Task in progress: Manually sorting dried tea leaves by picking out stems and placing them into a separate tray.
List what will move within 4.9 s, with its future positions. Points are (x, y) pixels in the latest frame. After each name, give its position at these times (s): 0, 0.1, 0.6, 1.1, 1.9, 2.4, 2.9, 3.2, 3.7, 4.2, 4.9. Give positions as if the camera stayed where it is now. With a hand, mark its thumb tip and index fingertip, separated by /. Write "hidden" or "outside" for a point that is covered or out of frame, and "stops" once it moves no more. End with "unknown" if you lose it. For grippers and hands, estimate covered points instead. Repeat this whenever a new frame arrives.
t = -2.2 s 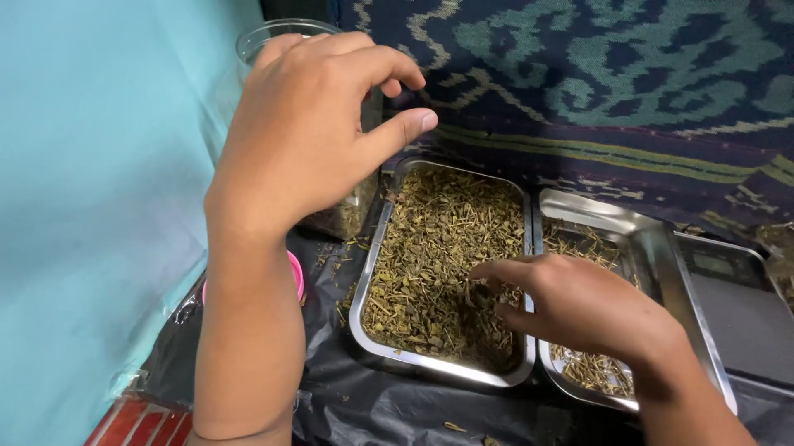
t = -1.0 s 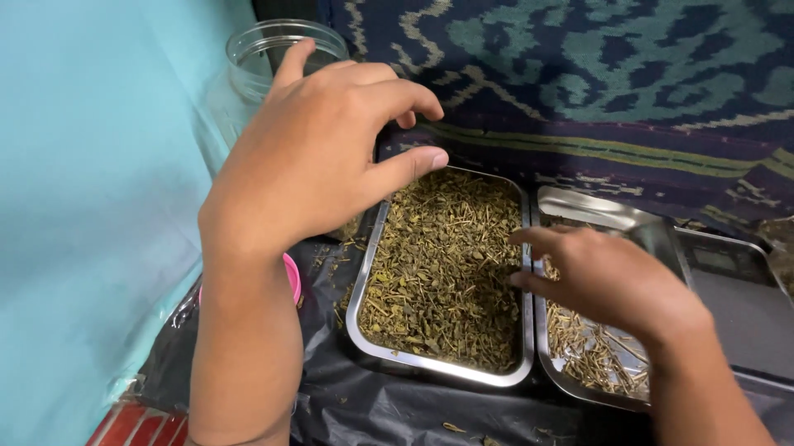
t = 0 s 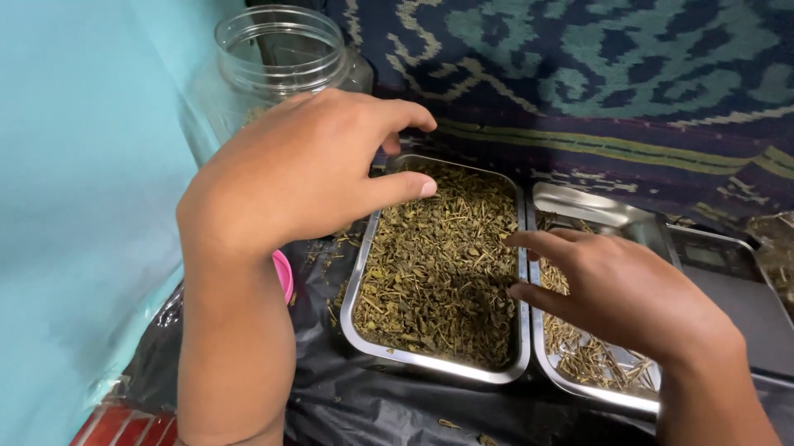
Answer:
small dried tea stem: hidden hidden hidden hidden hidden hidden (492, 246) (496, 243) (514, 239) (519, 246) (533, 248)
left hand: (425, 184)/(428, 124) (425, 182)/(425, 125) (428, 183)/(431, 125) (442, 193)/(445, 136) (478, 239)/(485, 173) (490, 266)/(490, 258) (476, 246)/(456, 257) (491, 248)/(473, 247) (507, 243)/(492, 247) (508, 252)/(500, 246) (530, 258)/(517, 251)
right hand: (513, 296)/(512, 242) (510, 301)/(503, 251) (511, 303)/(499, 251) (475, 329)/(448, 283) (488, 273)/(481, 261) (513, 248)/(496, 247) (510, 258)/(499, 242) (506, 257)/(512, 249) (521, 248)/(521, 236) (505, 247)/(530, 249) (523, 248)/(539, 248)

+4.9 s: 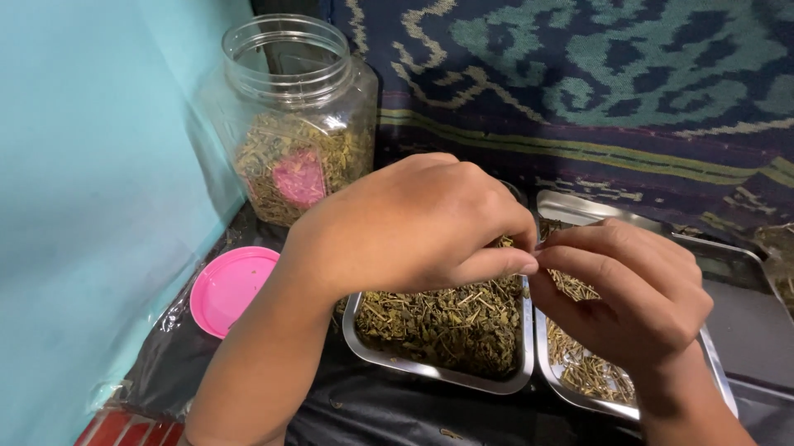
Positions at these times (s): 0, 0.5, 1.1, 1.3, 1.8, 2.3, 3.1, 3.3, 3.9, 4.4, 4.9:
thin dark tea stem: hidden hidden hidden hidden hidden (496, 256) (519, 253) hidden hidden hidden hidden
left hand: (532, 269)/(519, 261) (522, 275)/(501, 267) (530, 279)/(519, 249) (526, 278)/(519, 247) (528, 282)/(521, 250) (495, 276)/(469, 261) (507, 290)/(479, 260) (509, 289)/(496, 253) (508, 293)/(503, 252) (512, 296)/(504, 256) (509, 293)/(508, 258)
right hand: (525, 259)/(541, 259) (520, 260)/(536, 264) (635, 254)/(641, 236) (614, 260)/(615, 224) (484, 307)/(486, 304) (499, 265)/(510, 249) (530, 261)/(525, 245) (521, 268)/(517, 253) (536, 266)/(518, 258) (530, 260)/(521, 256) (532, 258)/(521, 259)

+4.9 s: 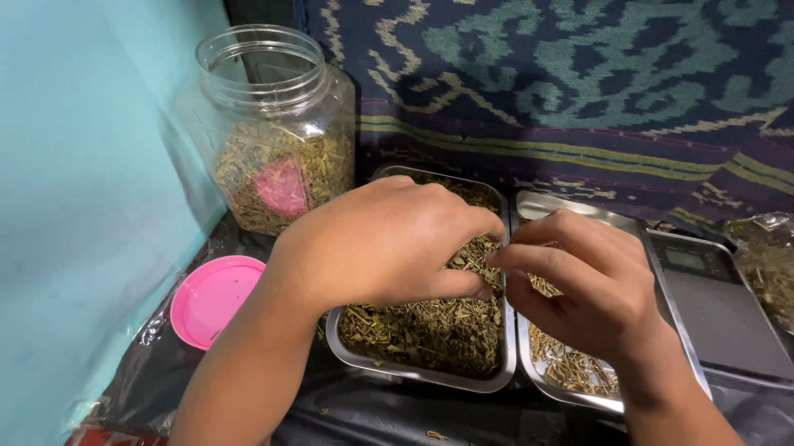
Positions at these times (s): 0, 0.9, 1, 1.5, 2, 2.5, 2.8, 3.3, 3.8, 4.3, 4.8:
thin dark tea stem: hidden hidden hidden hidden (535, 304) (521, 299) (523, 289) (517, 271) (516, 288) (520, 290) hidden
left hand: (485, 291)/(484, 257) (485, 290)/(484, 257) (487, 290)/(486, 257) (488, 278)/(483, 274) (535, 311)/(495, 309) (517, 299)/(478, 279) (514, 285)/(489, 281) (511, 267)/(479, 275) (509, 279)/(478, 283) (511, 290)/(485, 284) (509, 299)/(491, 292)
right hand: (506, 256)/(495, 257) (514, 255)/(504, 262) (515, 254)/(506, 261) (512, 287)/(501, 261) (543, 314)/(545, 293) (515, 304)/(537, 303) (526, 291)/(537, 286) (513, 270)/(540, 274) (513, 292)/(540, 289) (526, 285)/(537, 297) (528, 303)/(535, 312)

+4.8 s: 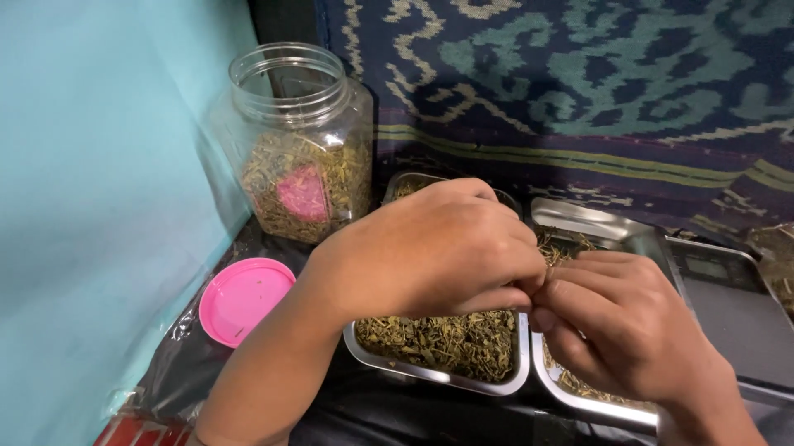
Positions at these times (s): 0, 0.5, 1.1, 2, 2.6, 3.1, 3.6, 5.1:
left hand: (521, 303)/(504, 296) (493, 279)/(491, 304) (502, 276)/(475, 296) (481, 273)/(473, 287) (478, 212)/(451, 225) (529, 260)/(515, 246) (484, 264)/(476, 228) (506, 258)/(493, 245)
right hand: (540, 307)/(547, 317) (542, 313)/(561, 329) (540, 288)/(562, 313) (489, 283)/(529, 304) (532, 249)/(542, 252) (568, 266)/(574, 260) (514, 302)/(508, 293) (503, 244)/(522, 248)

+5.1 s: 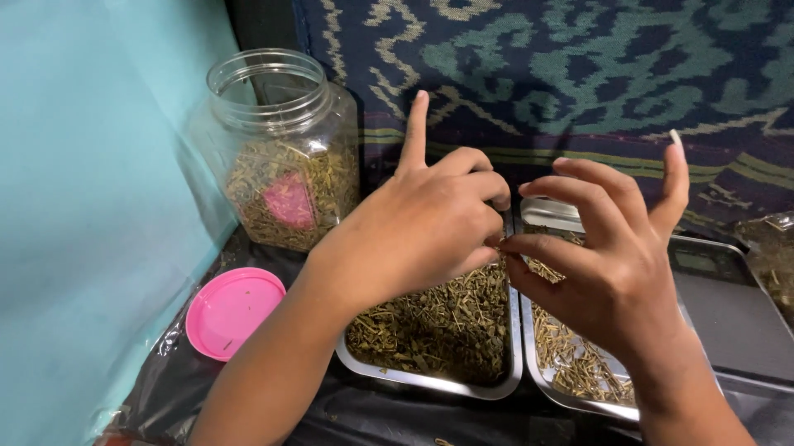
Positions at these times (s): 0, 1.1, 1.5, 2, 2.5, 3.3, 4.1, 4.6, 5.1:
curled olive tea leaf with stem: hidden hidden hidden hidden hidden hidden (452, 205) (353, 57) (524, 169)
left hand: (495, 261)/(481, 248) (501, 254)/(488, 250) (502, 250)/(488, 244) (455, 231)/(438, 243) (421, 209)/(410, 224) (424, 242)/(424, 238) (443, 211)/(441, 198) (345, 63)/(336, 65) (518, 176)/(502, 158)
right hand: (491, 246)/(510, 250) (505, 253)/(507, 243) (513, 254)/(507, 248) (549, 263)/(544, 249) (484, 328)/(463, 291) (489, 318)/(474, 297) (494, 320)/(487, 275) (491, 321)/(478, 273) (516, 259)/(540, 209)

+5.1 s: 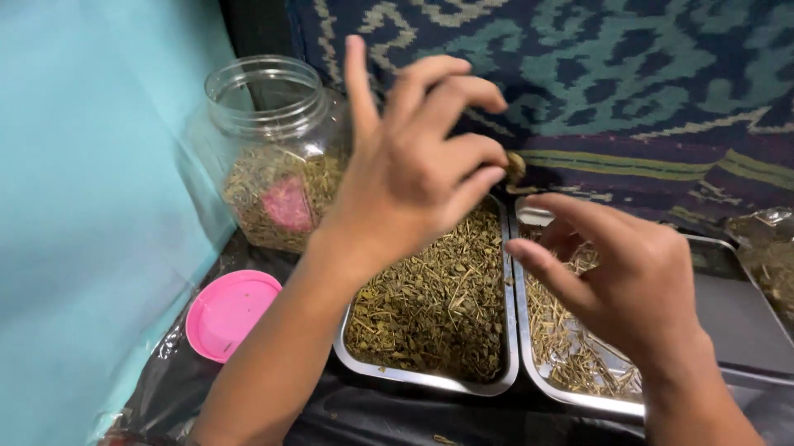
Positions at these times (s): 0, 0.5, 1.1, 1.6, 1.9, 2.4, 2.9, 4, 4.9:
curled olive tea leaf with stem: (515, 168) (537, 210) (558, 217) (539, 240) (532, 245) (543, 257) hidden hidden (459, 119)
left hand: (509, 175)/(493, 158) (530, 197)/(514, 194) (515, 182)/(491, 185) (540, 226)/(544, 214) (534, 243)/(523, 231) (535, 267)/(521, 263) (545, 288)/(496, 294) unknown
right hand: (509, 256)/(531, 208) (540, 238)/(537, 232) (565, 242)/(575, 249) (537, 261)/(552, 259) (532, 260)/(546, 254) (554, 249)/(572, 272) (655, 182)/(667, 220) (532, 320)/(516, 250) (513, 326)/(497, 266)

